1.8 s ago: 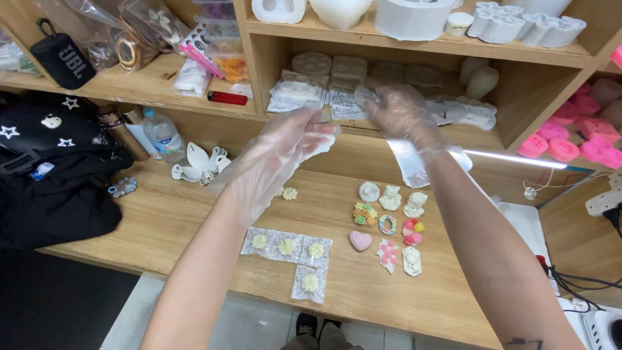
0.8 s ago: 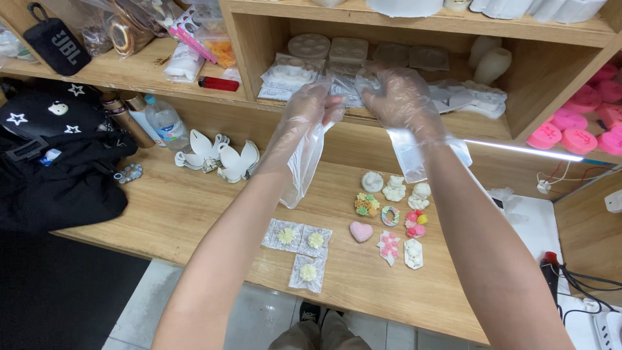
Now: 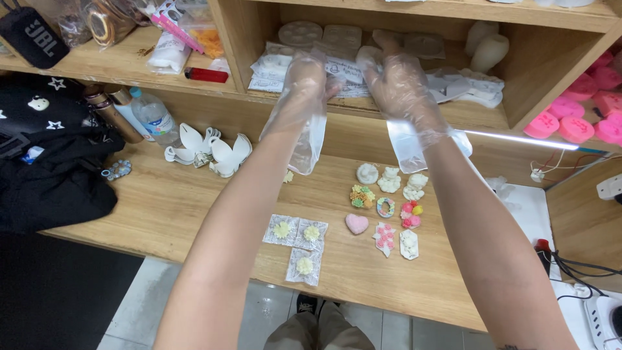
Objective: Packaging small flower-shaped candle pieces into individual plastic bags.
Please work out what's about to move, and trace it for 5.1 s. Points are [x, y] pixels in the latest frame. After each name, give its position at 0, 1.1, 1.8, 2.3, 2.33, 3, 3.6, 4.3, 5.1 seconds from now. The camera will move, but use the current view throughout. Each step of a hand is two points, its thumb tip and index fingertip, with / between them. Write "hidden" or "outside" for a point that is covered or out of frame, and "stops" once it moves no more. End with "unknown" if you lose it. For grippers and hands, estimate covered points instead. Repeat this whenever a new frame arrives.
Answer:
printed plastic bag: [343, 76] [317, 271] [323, 335] [304, 296] [304, 295] [309, 328] [312, 337] [317, 286] [313, 286]
round white silicone mold: [371, 60] [364, 90] hidden hidden hidden hidden hidden hidden hidden
left hand: [306, 68]/[323, 70] [301, 341]/[289, 319] [302, 335]/[304, 316] [298, 304]/[302, 291] [297, 302]/[302, 291] [303, 328]/[305, 316] [302, 341]/[305, 327] [328, 321]/[290, 271] [324, 315]/[304, 277]
right hand: [361, 61]/[376, 35] [343, 281]/[342, 282] [337, 322]/[339, 295] [331, 299]/[343, 279] [333, 299]/[342, 281] [316, 335]/[309, 304] [334, 317]/[334, 304] [345, 302]/[342, 287] [330, 325]/[325, 304]

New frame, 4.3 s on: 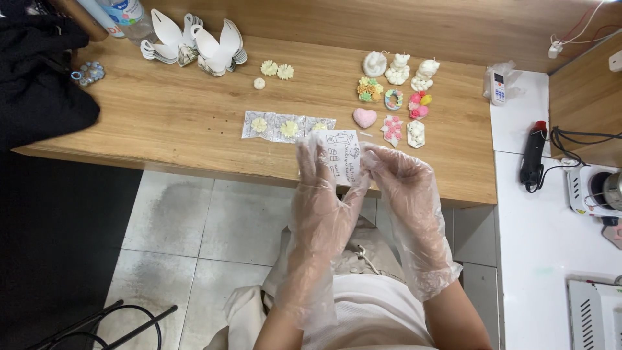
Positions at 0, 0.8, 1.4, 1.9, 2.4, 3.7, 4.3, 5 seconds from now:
printed plastic bag: [337, 157] [332, 160] [311, 157] [307, 156] [316, 156] [311, 165] [311, 166] [305, 166]
left hand: [355, 180]/[312, 138] [347, 182]/[323, 149] [314, 161]/[282, 129] [312, 160]/[273, 127] [314, 158]/[292, 122] [288, 157]/[302, 152] [295, 161]/[307, 159] [296, 153]/[307, 151]
right hand: [369, 162]/[364, 151] [357, 183]/[350, 166] [333, 176]/[336, 152] [327, 177]/[327, 168] [345, 160]/[345, 155] [329, 166]/[329, 162] [324, 159]/[323, 152] [316, 159]/[314, 152]

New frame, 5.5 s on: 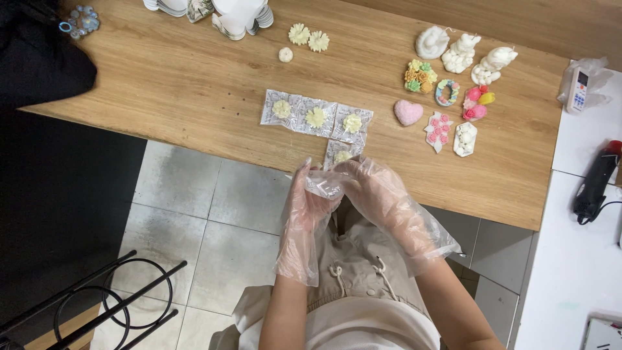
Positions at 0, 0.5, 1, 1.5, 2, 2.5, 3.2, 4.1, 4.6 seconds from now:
printed plastic bag: [325, 184] [317, 182] [322, 180] [284, 184] [278, 181] [279, 182] [311, 162] [324, 187] [325, 193]
cream daisy-shaped candle: [319, 41] [319, 41] [319, 41] [319, 41] [316, 41] [321, 50] [348, 212] [357, 231] [351, 227]
left hand: [306, 161]/[319, 165] [298, 162]/[310, 157] [302, 164]/[314, 154] [261, 176]/[286, 171] [256, 176]/[280, 171] [257, 176]/[281, 170] [275, 153]/[301, 146] [284, 176]/[313, 150] [292, 189]/[313, 147]
right hand: [342, 182]/[339, 171] [339, 180]/[334, 169] [339, 179]/[338, 164] [338, 131]/[346, 116] [318, 44]/[323, 38] [326, 52]/[330, 51] [366, 217]/[357, 196] [364, 241]/[374, 203] [372, 234]/[378, 199]

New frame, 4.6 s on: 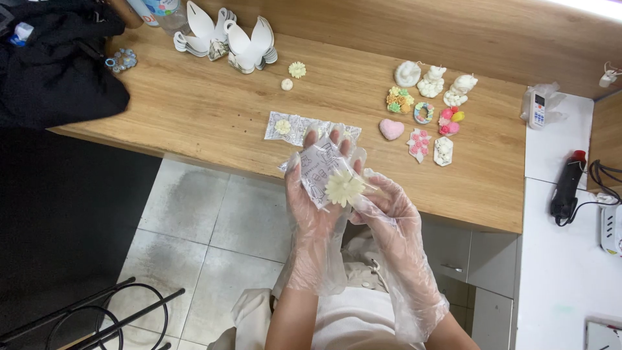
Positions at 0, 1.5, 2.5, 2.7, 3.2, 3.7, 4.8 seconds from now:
printed plastic bag: [322, 170] [346, 175] [355, 176] [349, 179] [356, 184] [355, 187] [390, 200]
cream daisy-shaped candle: [343, 188] [345, 174] [358, 174] [355, 175] [357, 179] [361, 185] hidden
left hand: [294, 163]/[311, 134] [322, 162]/[346, 135] [338, 179]/[348, 164] [345, 186]/[355, 180] [347, 183]/[358, 172] [339, 186]/[351, 182] [371, 196]/[373, 165]
right hand: [363, 206]/[368, 180] [370, 191]/[385, 169] [375, 193]/[391, 178] [376, 194]/[394, 178] [410, 199]/[417, 177] [399, 217]/[385, 201] [412, 178]/[417, 177]

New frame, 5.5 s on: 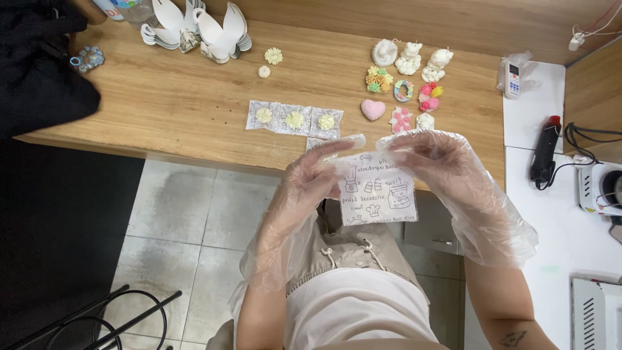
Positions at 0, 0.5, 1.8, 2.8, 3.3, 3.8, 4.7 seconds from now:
printed plastic bag: [376, 188] [370, 190] [360, 191] [343, 158] [357, 183] [358, 172] [348, 177]
cream daisy-shaped candle: hidden hidden hidden [351, 157] [361, 178] [361, 170] [351, 176]
left hand: [339, 177]/[349, 147] [334, 167]/[345, 161] [352, 180]/[355, 163] [328, 161]/[330, 154] [336, 167]/[354, 164] [340, 170]/[351, 166] [345, 178]/[346, 172]
right hand: [397, 161]/[392, 151] [404, 164]/[400, 167] [374, 188]/[376, 177] [359, 185]/[357, 175] [374, 164]/[376, 178] [377, 154]/[380, 161] [362, 162]/[364, 159]

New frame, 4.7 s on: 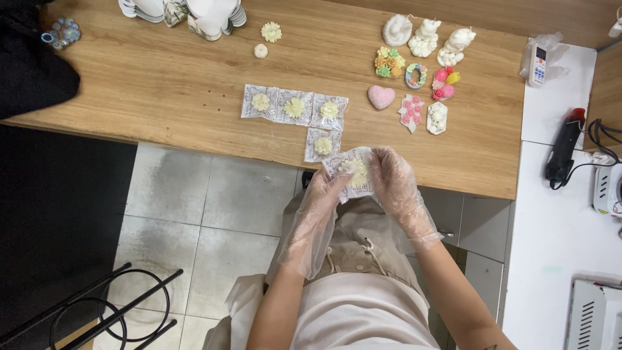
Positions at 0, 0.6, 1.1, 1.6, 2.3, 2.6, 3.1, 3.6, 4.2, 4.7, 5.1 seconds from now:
printed plastic bag: [353, 174] [353, 187] [351, 200] [262, 152] [252, 138] [256, 138] [258, 136] [249, 128] [249, 128] [249, 128] hidden
cream daisy-shaped candle: [356, 173] [355, 187] [352, 199] [262, 154] [250, 140] [254, 140] [258, 138] [257, 137] hidden hidden hidden
left hand: [349, 174]/[351, 166] [349, 178]/[349, 170] [348, 201]/[350, 192] [261, 152]/[262, 155] [273, 153]/[251, 135] [276, 154]/[258, 130] [279, 151]/[247, 129] [243, 114]/[208, 114] [257, 67]/[249, 50] [287, 64]/[276, 44] [299, 41]/[293, 15]
right hand: [369, 160]/[371, 156] [365, 168]/[367, 164] [357, 180]/[354, 172] [380, 180]/[383, 175] [389, 185]/[392, 182] [386, 184]/[390, 182] [390, 184]/[393, 182] [387, 180]/[391, 180] [396, 177]/[399, 177] [399, 128]/[403, 118] outside

